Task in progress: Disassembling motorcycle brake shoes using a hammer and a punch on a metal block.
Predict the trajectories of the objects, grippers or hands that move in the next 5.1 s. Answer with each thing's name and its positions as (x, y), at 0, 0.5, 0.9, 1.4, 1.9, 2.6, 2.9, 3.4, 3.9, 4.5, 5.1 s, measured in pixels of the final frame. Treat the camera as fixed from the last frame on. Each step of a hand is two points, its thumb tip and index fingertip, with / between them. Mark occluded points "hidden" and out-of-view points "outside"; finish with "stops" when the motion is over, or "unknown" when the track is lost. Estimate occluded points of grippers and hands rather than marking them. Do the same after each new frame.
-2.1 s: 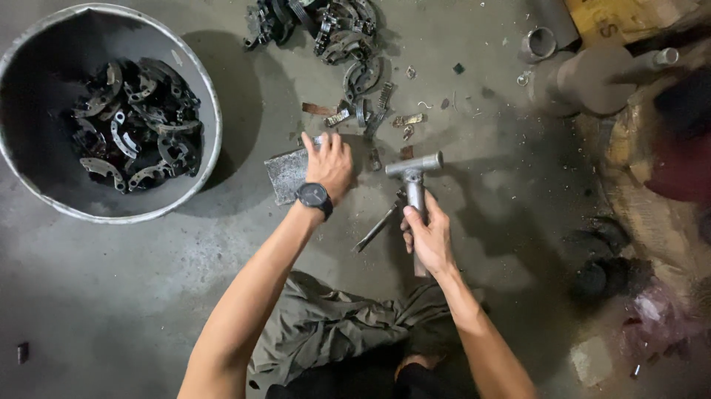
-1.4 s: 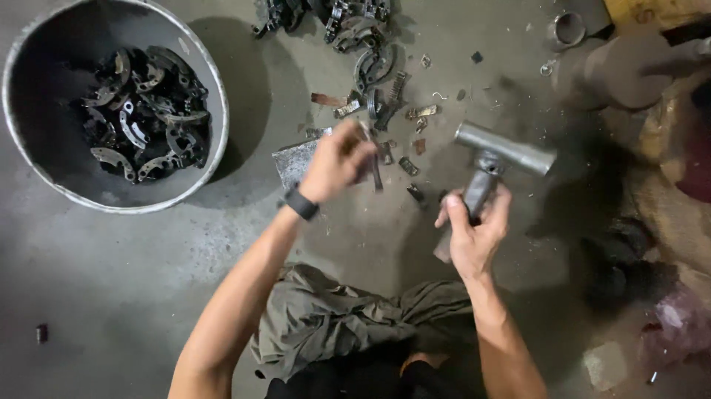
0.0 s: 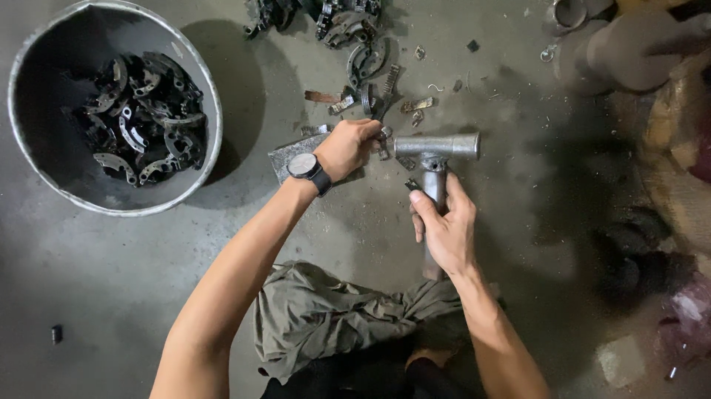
steel T-shaped hammer: (434, 177) (434, 180) (443, 167) (415, 172) (429, 183) (429, 181) (410, 178) (422, 183) (431, 173) (442, 169) (414, 180)
steel punch: (375, 136) (376, 136) (378, 140) (371, 150) (373, 147) (372, 150) (367, 155) (369, 151) (376, 146) (375, 149) (367, 163)
left hand: (372, 142)/(371, 137) (372, 144)/(372, 137) (376, 146)/(380, 140) (365, 153)/(383, 143) (369, 155)/(372, 145) (369, 157)/(375, 147) (363, 160)/(371, 147) (366, 157)/(372, 149) (372, 155)/(382, 146) (364, 160)/(380, 150) (358, 168)/(373, 159)
right hand: (414, 194)/(420, 187) (415, 196)/(419, 183) (428, 183)/(460, 145) (407, 182)/(419, 144) (419, 197)/(439, 161) (418, 196)/(442, 153) (405, 193)/(420, 152) (412, 197)/(432, 159) (420, 189)/(440, 152) (432, 187)/(455, 146) (410, 196)/(421, 161)

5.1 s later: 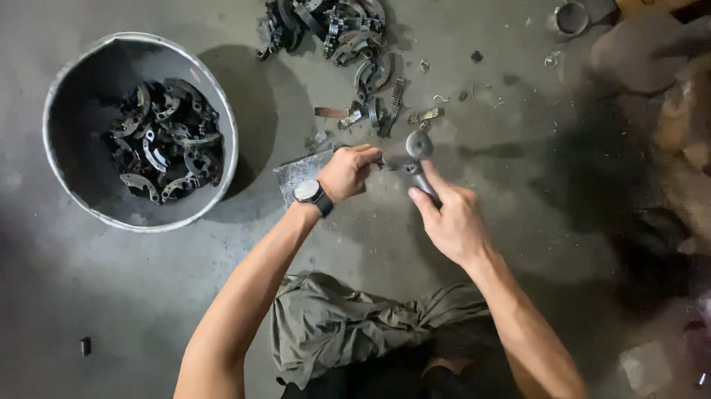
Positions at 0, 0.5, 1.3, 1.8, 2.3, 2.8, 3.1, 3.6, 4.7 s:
steel T-shaped hammer: (418, 177) (431, 162) (430, 177) (437, 176) (435, 174) (432, 173) (431, 172) (431, 174) (438, 148)
steel punch: (371, 162) (365, 148) (362, 137) (360, 129) (364, 135) (364, 136) (365, 138) (367, 138) (378, 136)
left hand: (364, 167)/(378, 158) (361, 161)/(367, 154) (353, 142)/(355, 141) (359, 138)/(354, 129) (358, 144)/(356, 136) (364, 145)/(359, 136) (365, 144)/(363, 136) (365, 145)/(364, 137) (370, 149)/(383, 131)
right hand: (415, 193)/(424, 157) (424, 181)/(441, 137) (422, 194)/(443, 158) (428, 191)/(447, 150) (427, 191)/(447, 149) (423, 190)/(441, 149) (422, 189)/(441, 148) (423, 191)/(442, 151) (429, 157)/(451, 121)

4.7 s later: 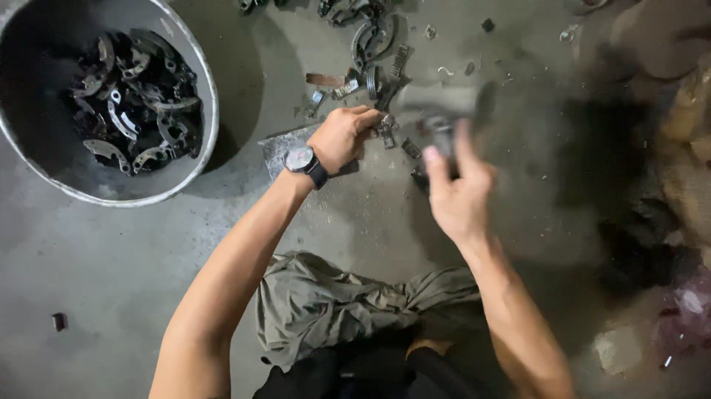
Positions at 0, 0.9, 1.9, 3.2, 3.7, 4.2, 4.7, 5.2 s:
steel T-shaped hammer: (442, 142) (429, 158) (416, 110) (475, 166) (476, 170) (476, 170) (476, 170) (490, 156)
steel punch: (377, 125) (356, 117) (355, 124) (353, 229) (353, 229) (366, 216) (258, 166) (350, 136)
curved brake shoe: (346, 155) (346, 155) (346, 155) (351, 171) (342, 198) (379, 169) (329, 164) (348, 168)
left hand: (366, 139)/(381, 120) (346, 129)/(355, 115) (353, 126)/(361, 116) (353, 177)/(346, 155) (354, 196)/(357, 184) (369, 220)/(368, 213) (259, 161)/(257, 155) (348, 142)/(347, 133)
right hand: (432, 151)/(457, 114) (419, 175)/(441, 129) (415, 127)/(422, 83) (461, 176)/(477, 152) (367, 213)/(354, 180) (383, 179)/(393, 162) (336, 166)/(341, 156) (478, 156)/(517, 135)

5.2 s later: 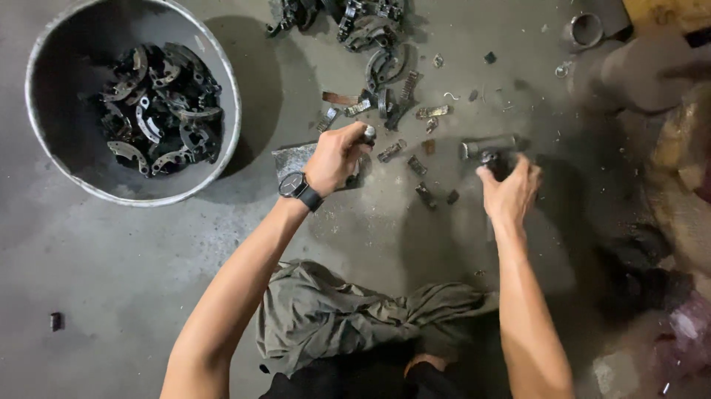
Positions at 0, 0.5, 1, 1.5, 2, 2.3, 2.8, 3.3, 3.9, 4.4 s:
steel T-shaped hammer: (494, 172) (476, 179) (437, 188) (437, 189) (436, 189) (437, 188) (450, 190) (416, 187) (428, 196) (430, 191)
steel punch: (364, 139) (380, 144) (379, 147) (380, 148) (380, 150) (381, 155) (380, 158) (372, 170) (376, 149) (376, 153)
left hand: (361, 146)/(361, 137) (377, 153)/(368, 144) (376, 158)/(372, 150) (376, 159)/(378, 148) (377, 160)/(378, 150) (377, 164)/(382, 153) (379, 166)/(383, 157) (374, 167)/(372, 163) (370, 156)/(368, 147) (375, 161)/(378, 153)
right hand: (482, 172)/(520, 155) (464, 182)/(465, 166) (429, 197)/(436, 171) (430, 196)/(431, 174) (428, 196)/(430, 175) (427, 195)/(434, 165) (438, 190)/(447, 167) (407, 190)/(413, 170) (416, 202)/(419, 191) (419, 197)/(424, 174)

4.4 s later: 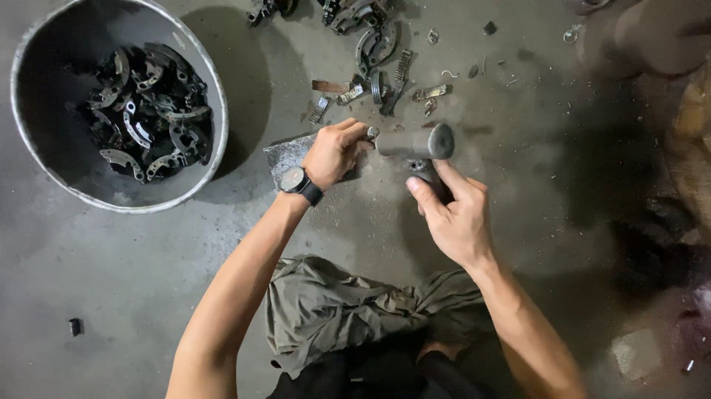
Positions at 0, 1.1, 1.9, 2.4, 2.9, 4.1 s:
steel T-shaped hammer: (423, 175) (415, 145) (430, 146) (421, 161) (417, 155) (412, 150)
steel punch: (366, 137) (364, 142) (358, 137) (348, 128) (351, 128) (345, 132)
left hand: (367, 146)/(369, 137) (363, 146)/(369, 133) (359, 146)/(364, 133) (354, 135)/(350, 125) (353, 138)/(350, 125) (351, 140)/(347, 127)
right hand: (412, 182)/(417, 157) (412, 153)/(421, 121) (419, 150)/(423, 132) (408, 170)/(415, 138) (404, 164)/(409, 141) (399, 157)/(402, 139)

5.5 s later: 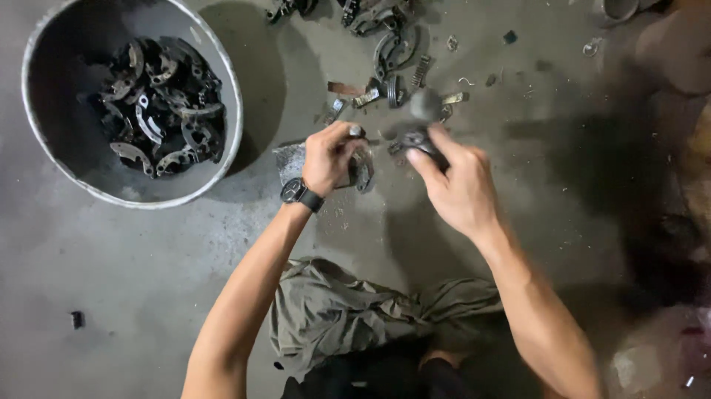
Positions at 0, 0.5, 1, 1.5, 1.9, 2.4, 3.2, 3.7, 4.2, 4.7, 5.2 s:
steel T-shaped hammer: (422, 145) (385, 202) (416, 199) (412, 175) (453, 191) (461, 193) (451, 205) (438, 213) (447, 188) (480, 146) (498, 163)
steel punch: (352, 136) (338, 144) (359, 149) (367, 148) (384, 158) (386, 164) (381, 169) (376, 152) (377, 152) (341, 126) (322, 144)
left hand: (357, 146)/(361, 139) (350, 147)/(348, 137) (365, 161)/(365, 149) (369, 154)/(369, 147) (383, 170)/(386, 160) (384, 172)/(388, 163) (377, 176)/(384, 174) (366, 159)/(377, 149) (378, 161)/(376, 151) (355, 139)/(345, 140) (328, 139)/(326, 145)
right hand: (413, 152)/(420, 128) (380, 206)/(385, 194) (408, 196)/(406, 189) (404, 173)/(402, 159) (444, 190)/(442, 175) (452, 197)/(455, 170) (438, 201)/(443, 187) (425, 217)/(429, 199) (433, 192)/(437, 172) (467, 152)/(489, 117) (360, 175)/(366, 140)

